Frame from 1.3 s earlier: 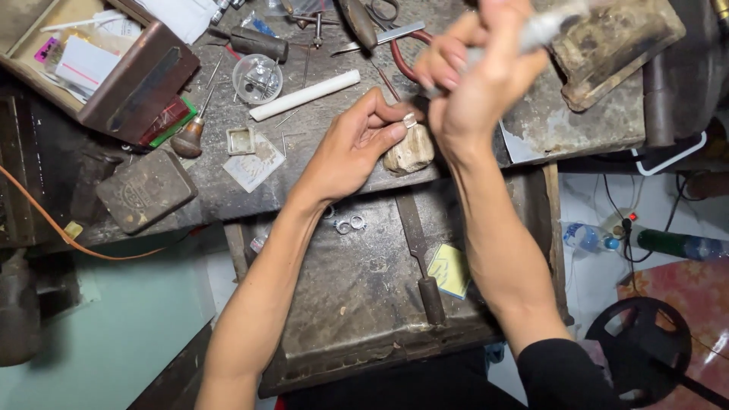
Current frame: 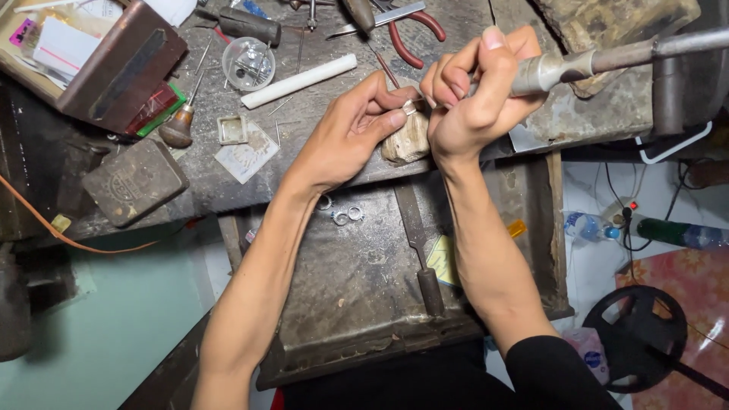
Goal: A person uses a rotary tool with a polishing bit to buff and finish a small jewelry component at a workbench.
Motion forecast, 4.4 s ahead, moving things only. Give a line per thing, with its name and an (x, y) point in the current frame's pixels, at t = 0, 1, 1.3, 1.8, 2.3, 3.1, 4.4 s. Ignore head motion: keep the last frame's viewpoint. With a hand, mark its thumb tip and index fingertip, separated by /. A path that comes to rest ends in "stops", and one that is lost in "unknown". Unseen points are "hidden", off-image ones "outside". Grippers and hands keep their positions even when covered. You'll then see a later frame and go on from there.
grey rotary tool handpiece with flexible shaft: (513, 80) (520, 77) (523, 80) (452, 5) outside (523, 85) (522, 93)
right hand: (490, 35)/(494, 70) (494, 34)/(495, 70) (503, 38)/(498, 70) outside/(433, 10) outside/(409, 1) (518, 36)/(510, 74) (511, 50)/(503, 79)

